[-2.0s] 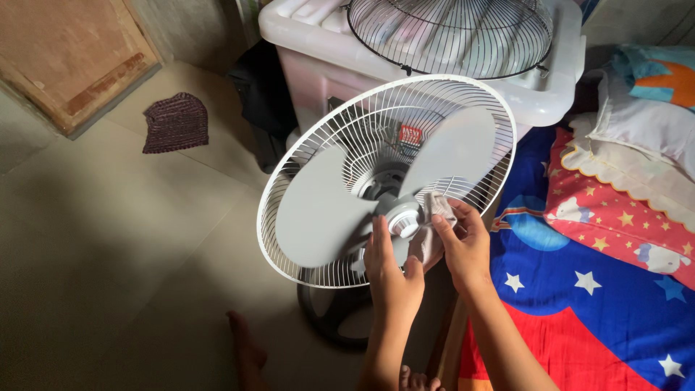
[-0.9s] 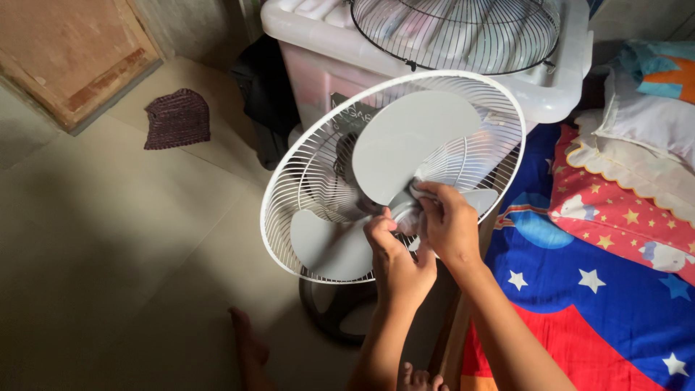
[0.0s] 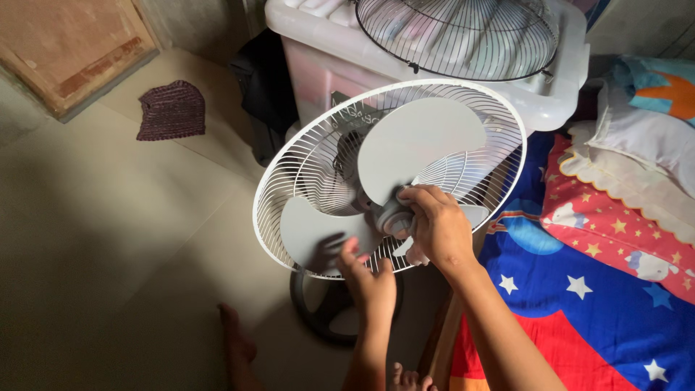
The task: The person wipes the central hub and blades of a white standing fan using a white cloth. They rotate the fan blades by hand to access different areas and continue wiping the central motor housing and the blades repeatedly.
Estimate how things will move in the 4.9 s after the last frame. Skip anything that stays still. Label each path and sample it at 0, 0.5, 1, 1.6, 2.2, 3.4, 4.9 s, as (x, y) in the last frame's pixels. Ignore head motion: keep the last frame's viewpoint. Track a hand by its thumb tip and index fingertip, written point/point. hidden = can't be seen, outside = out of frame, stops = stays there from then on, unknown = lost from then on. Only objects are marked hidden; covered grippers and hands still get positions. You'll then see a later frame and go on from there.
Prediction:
left hand: (385, 261)/(355, 237) (361, 251)/(314, 218) (358, 232)/(327, 185) (379, 203)/(380, 152) (365, 229)/(338, 197) (344, 240)/(292, 219) (341, 252)/(307, 230)

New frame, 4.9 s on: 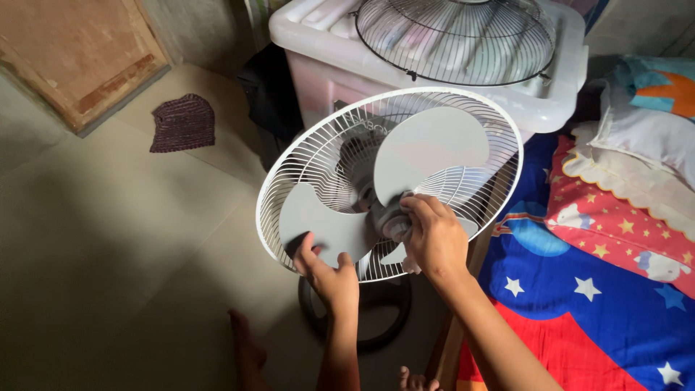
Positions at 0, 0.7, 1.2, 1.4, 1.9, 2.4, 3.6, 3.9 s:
white cloth: (409, 244) (410, 245) (404, 241) (405, 241) (411, 232) (314, 207) (409, 198) (420, 210)
left hand: (342, 255)/(309, 234) (359, 230)/(313, 194) (338, 235)/(290, 205) (329, 244)/(273, 224) (324, 236)/(278, 205) (323, 239)/(290, 194) (336, 256)/(291, 223) (402, 270)/(378, 230)
right hand: (412, 211)/(405, 204) (411, 211)/(405, 202) (404, 212)/(397, 202) (406, 211)/(400, 202) (406, 207)/(402, 192) (324, 229)/(303, 205) (391, 216)/(396, 201) (399, 236)/(406, 227)

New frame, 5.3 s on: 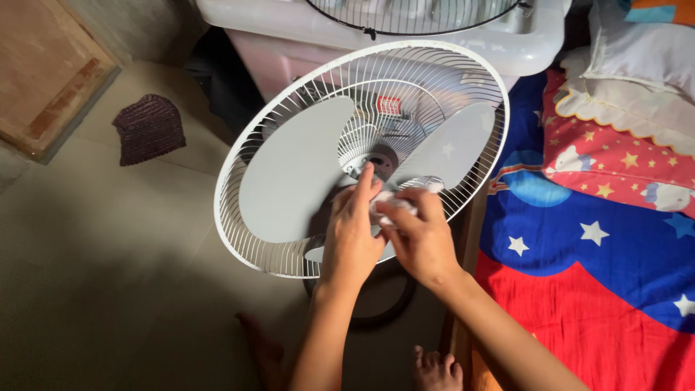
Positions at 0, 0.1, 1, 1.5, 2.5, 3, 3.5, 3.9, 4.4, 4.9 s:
white cloth: (397, 205) (396, 199) (414, 202) (402, 189) (417, 209) (416, 205) (406, 203) (410, 198) (418, 206) (416, 211)
left hand: (385, 226)/(370, 165) (383, 221)/(370, 165) (398, 220)/(389, 184) (395, 230)/(367, 210) (399, 226)/(368, 200) (400, 219)/(365, 200) (397, 223)/(372, 194) (397, 224)/(370, 198) stops
right hand: (386, 225)/(380, 205) (384, 226)/(375, 207) (407, 199)/(407, 190) (397, 214)/(395, 202) (407, 206)/(406, 195) (408, 201)/(409, 192) (399, 206)/(399, 191) (400, 204)/(399, 184) (412, 203)/(407, 194) (413, 210)/(408, 203)

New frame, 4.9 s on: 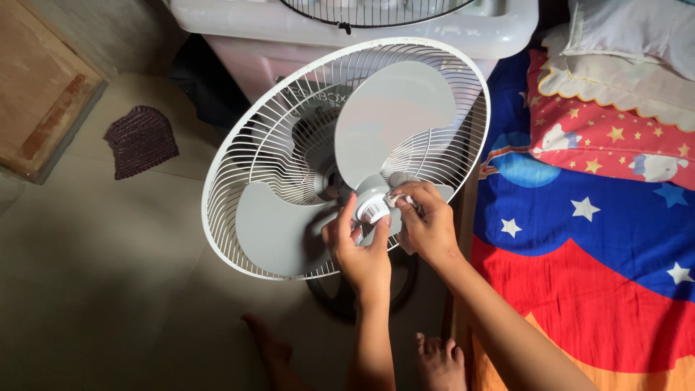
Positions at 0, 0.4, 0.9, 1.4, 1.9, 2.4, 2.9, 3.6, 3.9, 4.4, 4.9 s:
white cloth: (404, 202) (422, 218) (375, 197) (386, 188) (381, 193) (381, 192) (382, 192) (407, 194) (414, 201) (411, 214) (407, 204)
left hand: (388, 219)/(354, 196) (387, 221)/(348, 209) (380, 219)/(353, 192) (382, 216)/(356, 195) (383, 217)/(358, 194) (379, 216)/(344, 195) (380, 217)/(348, 195) (385, 220)/(349, 199) (384, 220)/(347, 200) (386, 218)/(350, 203) (388, 224)/(371, 190)
right hand: (401, 201)/(396, 195) (421, 205)/(417, 201) (377, 207)/(372, 192) (375, 204)/(370, 186) (373, 207)/(370, 192) (371, 216)/(366, 205) (374, 203)/(370, 194) (391, 194)/(394, 190) (407, 196)/(415, 178) (407, 207)/(404, 195) (403, 192)/(411, 176)

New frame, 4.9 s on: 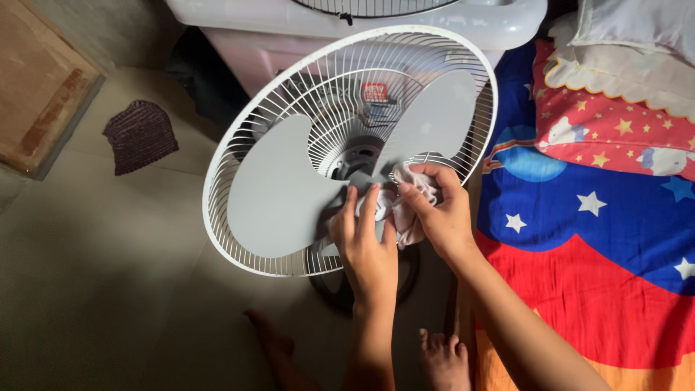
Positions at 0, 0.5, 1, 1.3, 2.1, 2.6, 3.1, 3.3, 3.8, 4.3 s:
white cloth: (410, 201) (415, 192) (410, 191) (379, 199) (406, 203) (405, 202) (419, 220) (428, 220) (395, 198) (396, 182)
left hand: (391, 221)/(374, 187) (392, 219)/(366, 189) (396, 215)/(363, 188) (391, 221)/(357, 188) (393, 214)/(358, 190) (392, 215)/(356, 191) (394, 216)/(353, 195) (388, 218)/(347, 204) (387, 220)/(351, 191) (390, 216)/(354, 188)
right hand: (407, 188)/(415, 172) (416, 196)/(417, 176) (410, 208)/(409, 190) (389, 212)/(381, 190) (402, 208)/(401, 194) (405, 205)/(401, 192) (417, 197)/(414, 194) (436, 189)/(444, 176) (391, 204)/(391, 186) (396, 189)/(394, 182)

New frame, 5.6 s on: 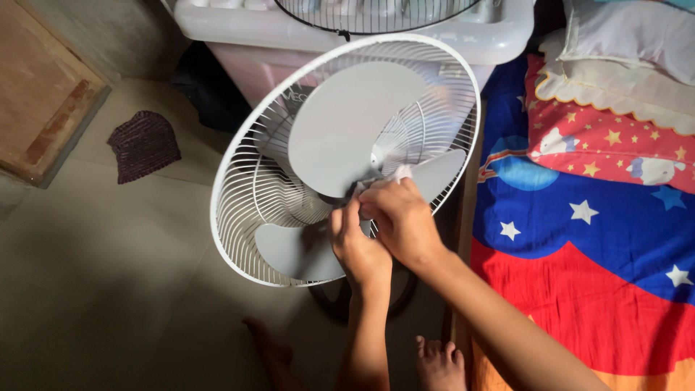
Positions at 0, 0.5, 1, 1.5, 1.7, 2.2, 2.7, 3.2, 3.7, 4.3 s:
white cloth: (386, 185) (388, 181) (386, 190) (392, 191) (388, 186) (405, 214) (413, 205) (378, 194) (372, 187) (372, 196)
right hand: (373, 206)/(370, 196) (376, 209)/(373, 195) (384, 205)/(377, 192) (389, 204)/(386, 189) (382, 204)/(378, 191) (397, 216)/(398, 196) (409, 208)/(421, 187) (381, 205)/(371, 184) (370, 205)/(360, 187) (384, 206)/(372, 190)

